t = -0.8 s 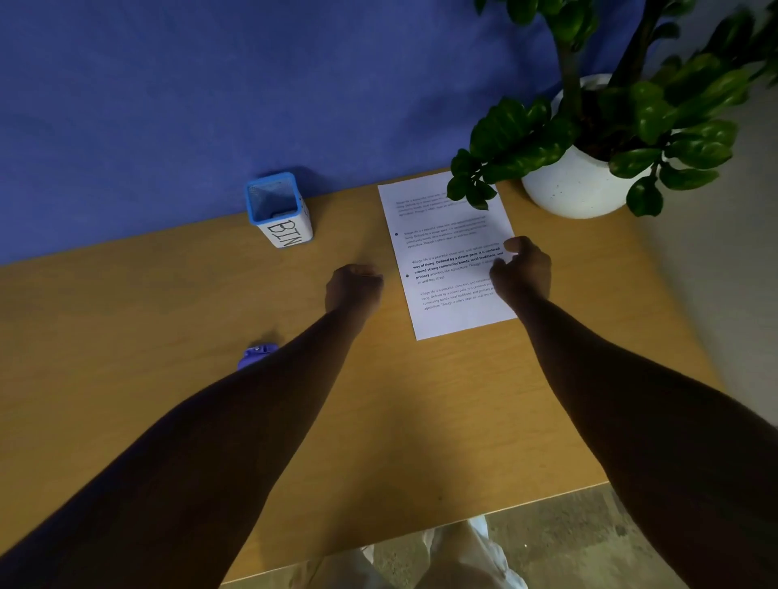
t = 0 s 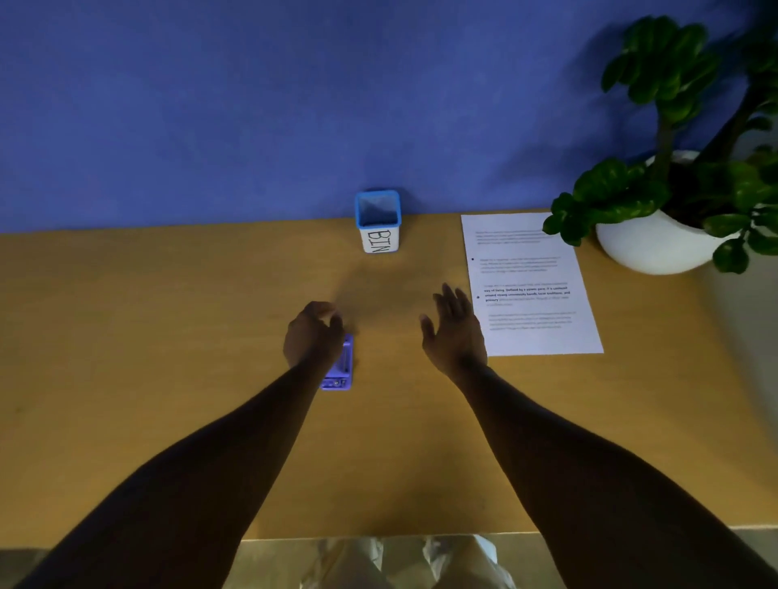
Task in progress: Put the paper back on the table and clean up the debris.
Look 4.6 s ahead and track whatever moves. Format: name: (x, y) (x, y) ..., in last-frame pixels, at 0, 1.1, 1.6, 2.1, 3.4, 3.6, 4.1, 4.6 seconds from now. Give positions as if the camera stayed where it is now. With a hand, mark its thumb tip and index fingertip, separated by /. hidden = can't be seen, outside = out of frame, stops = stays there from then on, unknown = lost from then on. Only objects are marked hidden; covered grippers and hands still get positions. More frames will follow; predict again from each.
purple hole punch: (339, 363) (336, 361) (331, 358) (263, 347) (218, 355) stops
left hand: (336, 314)/(334, 308) (324, 343)/(323, 350) (316, 341)/(316, 348) (244, 333)/(248, 342) (287, 359)/(289, 353) (319, 372)/(320, 362) (342, 389)/(338, 376) (341, 381)/(340, 381)
right hand: (425, 315)/(438, 293) (371, 364)/(378, 336) (372, 364)/(379, 336) (371, 364)/(381, 335) (348, 340)/(352, 337) (347, 338)/(345, 332) (348, 335)/(345, 338) (352, 332)/(348, 336)

